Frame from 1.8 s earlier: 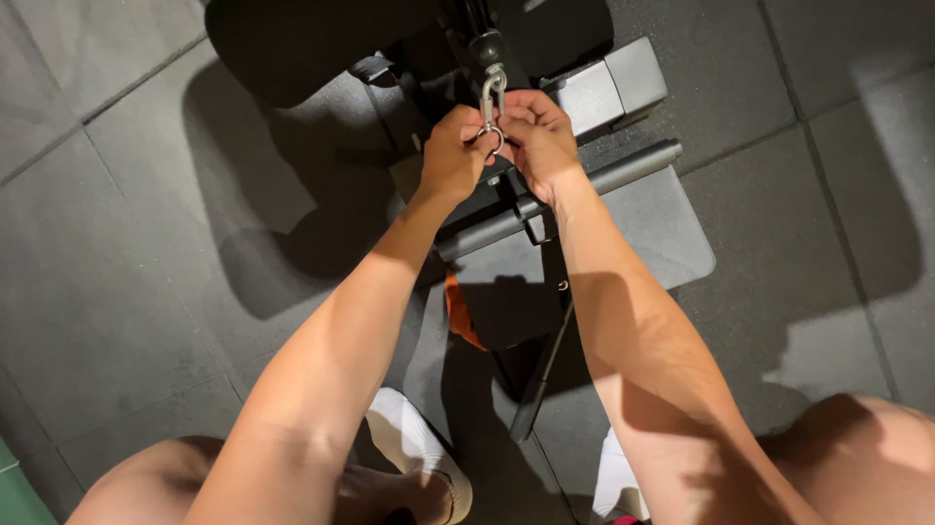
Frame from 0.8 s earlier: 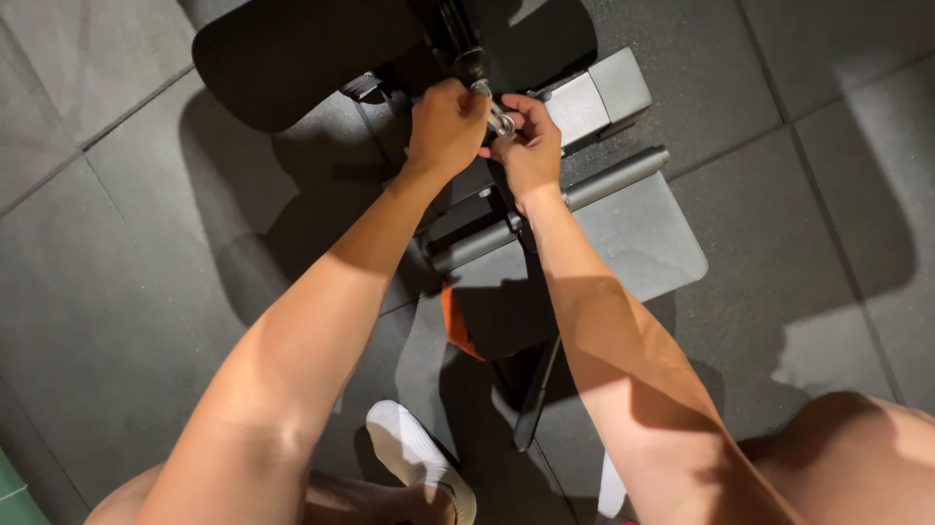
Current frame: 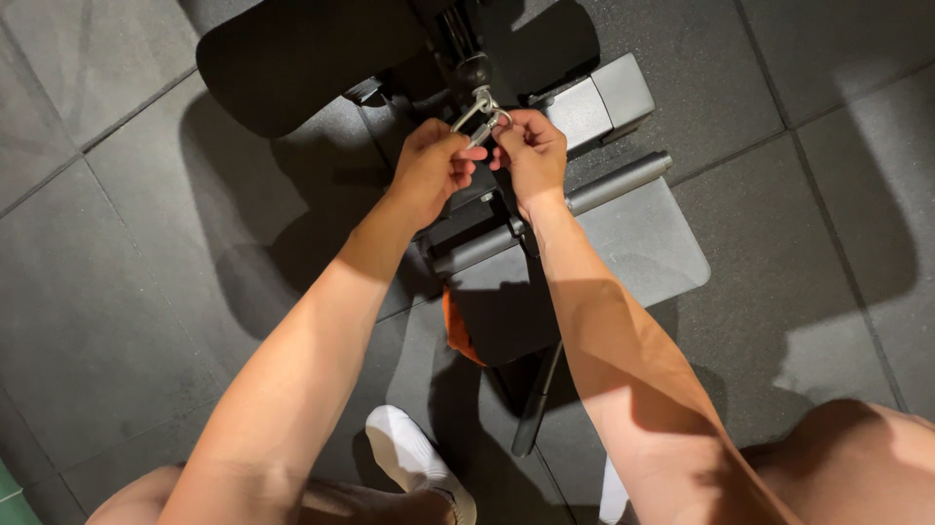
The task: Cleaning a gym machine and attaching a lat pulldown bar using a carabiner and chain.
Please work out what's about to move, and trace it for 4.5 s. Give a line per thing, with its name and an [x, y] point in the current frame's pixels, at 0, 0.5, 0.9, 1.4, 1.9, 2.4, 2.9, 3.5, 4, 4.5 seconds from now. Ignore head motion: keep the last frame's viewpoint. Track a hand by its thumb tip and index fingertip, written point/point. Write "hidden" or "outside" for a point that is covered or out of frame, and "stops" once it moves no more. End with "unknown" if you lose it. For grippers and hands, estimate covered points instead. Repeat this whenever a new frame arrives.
left hand: [465, 137]/[459, 141] [487, 150]/[477, 153] [480, 135]/[479, 147] [503, 149]/[500, 150] [499, 142]/[498, 149] [482, 119]/[485, 133] [470, 124]/[477, 124] [471, 122]/[475, 120] [470, 122]/[472, 126] [468, 116]/[468, 130]
right hand: [498, 126]/[499, 120] [499, 125]/[496, 108] [503, 130]/[496, 116] [505, 122]/[497, 113] [498, 117]/[494, 110] [497, 115]/[492, 106] [489, 113]/[482, 104] [488, 118]/[479, 110] [491, 116]/[483, 108] [489, 110]/[478, 104]

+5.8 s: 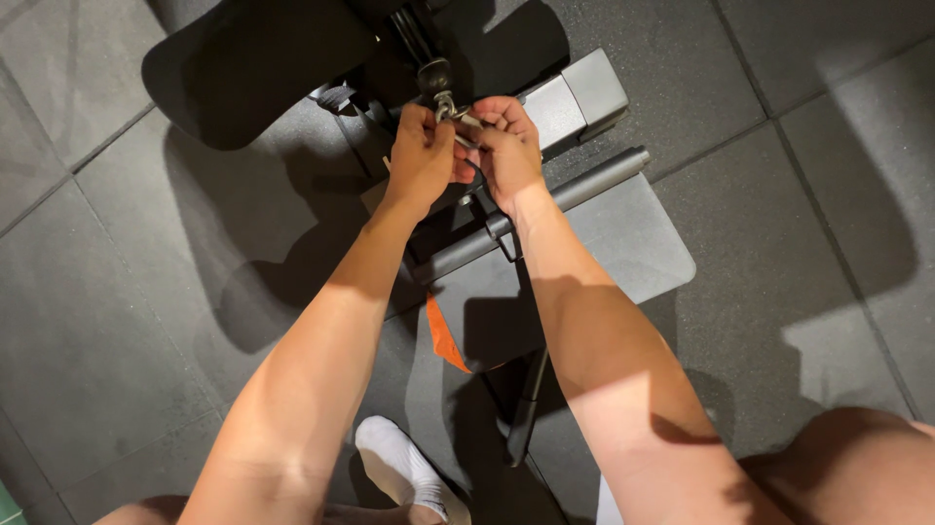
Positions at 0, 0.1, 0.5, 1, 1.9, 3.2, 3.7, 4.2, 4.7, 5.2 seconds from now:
silver screw-lock carabiner: [459, 128] [462, 129] [464, 130] [459, 125] [453, 124] [453, 119] [445, 122] [446, 126] [443, 150] [358, 230]
left hand: [449, 121]/[444, 123] [450, 120]/[444, 122] [454, 120]/[448, 123] [456, 114]/[443, 122] [451, 120]/[437, 123] [453, 116]/[440, 119] [450, 124]/[438, 133] [443, 135]/[432, 137] [432, 151]/[433, 152] [329, 205]/[341, 209]
right hand: [477, 126]/[477, 105] [479, 125]/[480, 104] [484, 108]/[484, 97] [476, 100]/[466, 104] [489, 138]/[482, 124] [463, 134]/[470, 119] [463, 129]/[461, 113] [457, 132]/[452, 120] [460, 158]/[466, 149] [505, 101]/[508, 92]

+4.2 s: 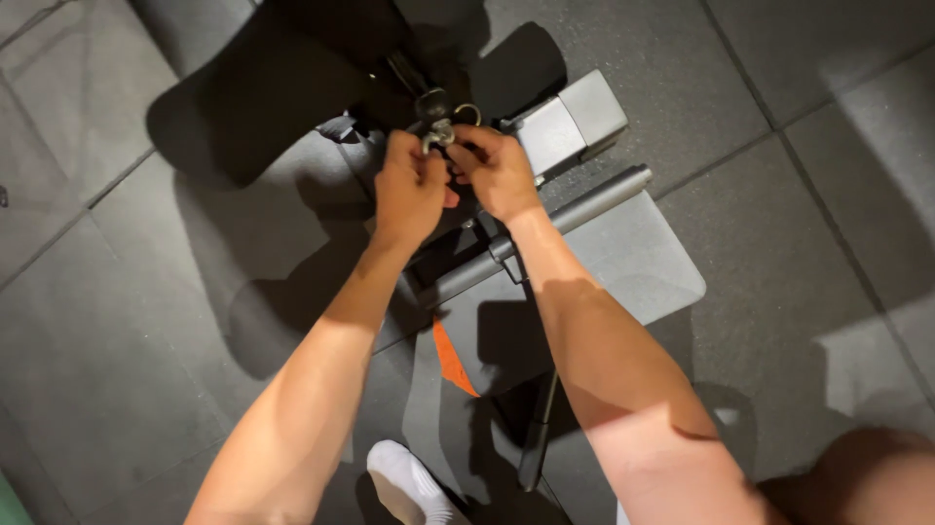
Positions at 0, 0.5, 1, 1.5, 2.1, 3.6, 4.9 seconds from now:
silver screw-lock carabiner: [438, 141] [437, 164] [353, 244] [325, 312] [330, 291] [364, 317] [341, 316]
black strap handle with metal ring: [544, 408] [544, 408] [528, 405] [515, 395] [458, 442] [421, 477] [391, 489]
left hand: [435, 151]/[425, 152] [426, 165]/[427, 167] [324, 221]/[337, 224] [295, 285]/[313, 285] [303, 270]/[321, 268] [357, 284]/[373, 283] [332, 354]/[319, 305]
right hand: [449, 147]/[445, 136] [453, 172]/[459, 164] [496, 116]/[499, 107] [473, 112]/[483, 103] [421, 265]/[434, 264] [385, 275]/[391, 261] [376, 309]/[376, 307]

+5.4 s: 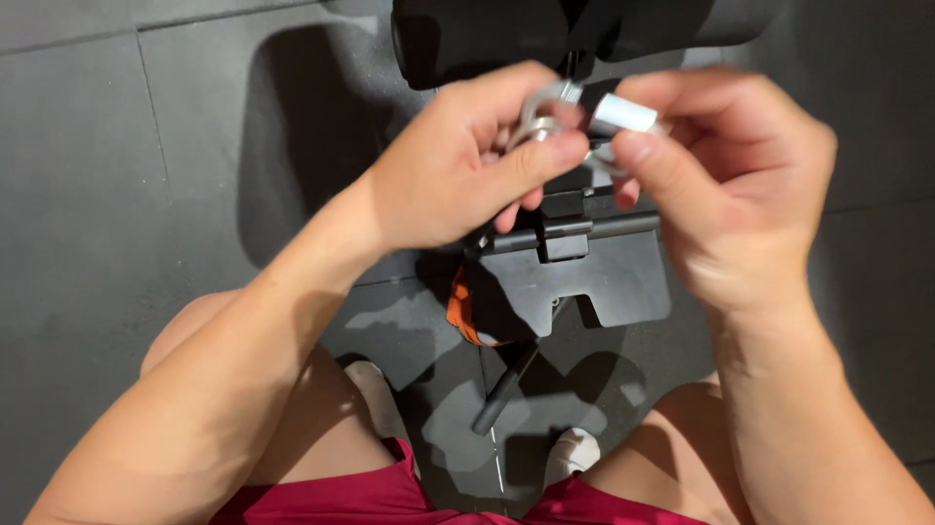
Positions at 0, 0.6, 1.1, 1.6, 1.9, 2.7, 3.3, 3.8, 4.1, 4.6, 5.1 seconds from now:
silver screw-lock carabiner: [596, 124] [580, 146] [577, 151] [567, 166] [603, 69] hidden hidden hidden hidden hidden hidden
black strap handle with metal ring: [519, 362] [519, 370] [507, 369] [484, 365] [439, 296] hidden hidden hidden hidden hidden hidden
left hand: [573, 148]/[577, 143] [569, 160]/[545, 177] [566, 167]/[545, 188] [558, 172]/[573, 171] [589, 66]/[586, 96] unknown
right hand: [631, 132]/[643, 101] [709, 118]/[619, 118] [742, 118]/[623, 121] [636, 156]/[603, 159] [628, 80]/[621, 59] unknown

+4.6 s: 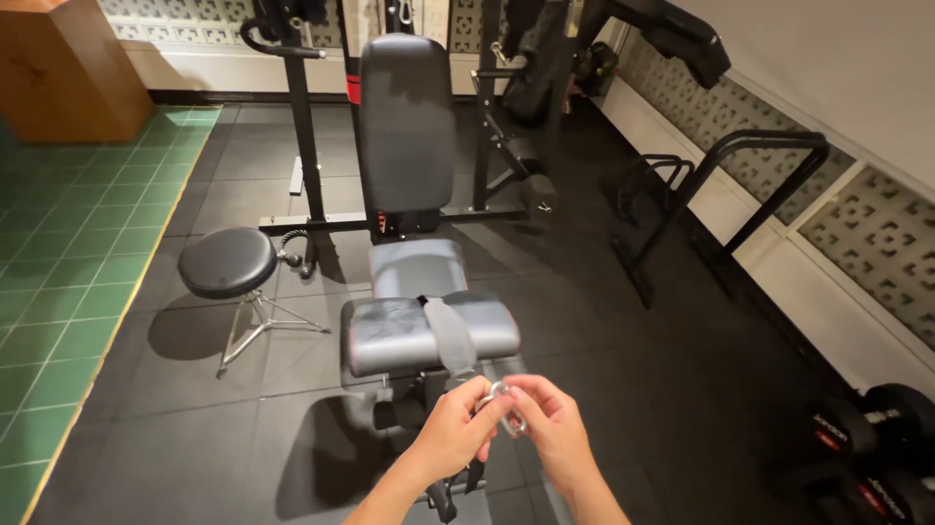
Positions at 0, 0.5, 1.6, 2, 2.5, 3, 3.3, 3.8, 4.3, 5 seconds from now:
silver screw-lock carabiner: [505, 404] [528, 398] [286, 241] [314, 185] [323, 124] [351, 95] [367, 89] [370, 104] [367, 78] hidden
black strap handle with metal ring: [444, 493] [549, 508] [235, 339] [294, 239] [280, 193] [325, 158] [347, 147] [352, 171] [347, 139] [364, 140]
left hand: [508, 400]/[496, 418] [524, 386]/[525, 402] [276, 246]/[282, 245] [303, 183]/[312, 187] [315, 123]/[321, 127] [348, 92]/[350, 98] [363, 85]/[365, 91] [369, 101]/[370, 106] [370, 79]/[368, 81] [371, 74]/[369, 72]
right hand: [513, 394]/[504, 386] [543, 396]/[532, 387] [301, 237]/[296, 232] [329, 189]/[328, 178] [335, 124]/[336, 120] [362, 90]/[355, 95] [382, 85]/[378, 84] [381, 103]/[380, 102] [385, 88]/[385, 85] [376, 77]/[374, 74]

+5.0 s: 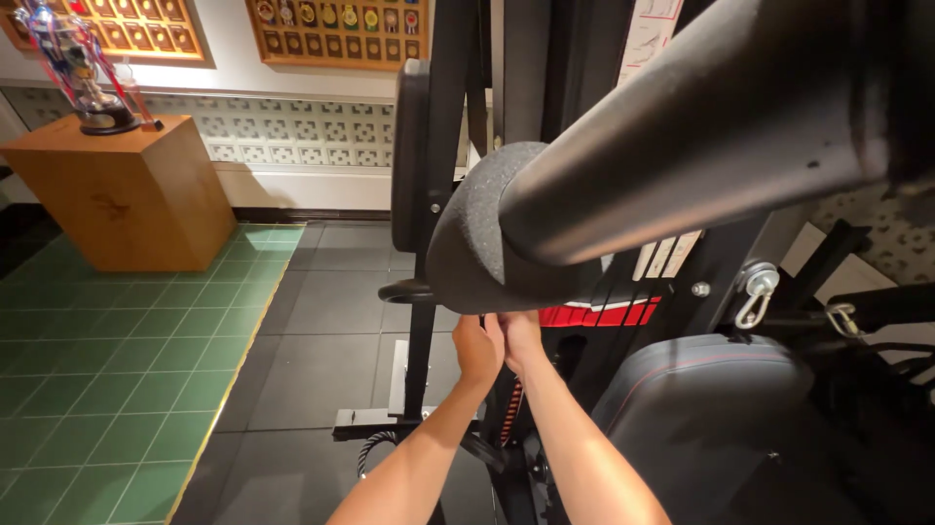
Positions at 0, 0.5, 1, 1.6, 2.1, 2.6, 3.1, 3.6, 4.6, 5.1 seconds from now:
black strap handle with metal ring: [481, 446] [483, 442] [460, 422] [435, 402] [485, 451] [438, 421] [475, 441] [448, 423] [457, 431] [474, 435]
left hand: [491, 307]/[486, 299] [486, 302]/[481, 294] [496, 310]/[491, 301] [493, 306]/[489, 307] [488, 303]/[494, 318] [489, 305]/[494, 322] stops
right hand: [496, 300]/[493, 293] [496, 299]/[495, 290] [505, 305]/[502, 304] [500, 294]/[485, 294] [503, 305]/[498, 307] [525, 301]/[502, 308] [516, 308]/[490, 315] [539, 309]/[508, 308] [541, 323]/[511, 309] [532, 313]/[510, 313]

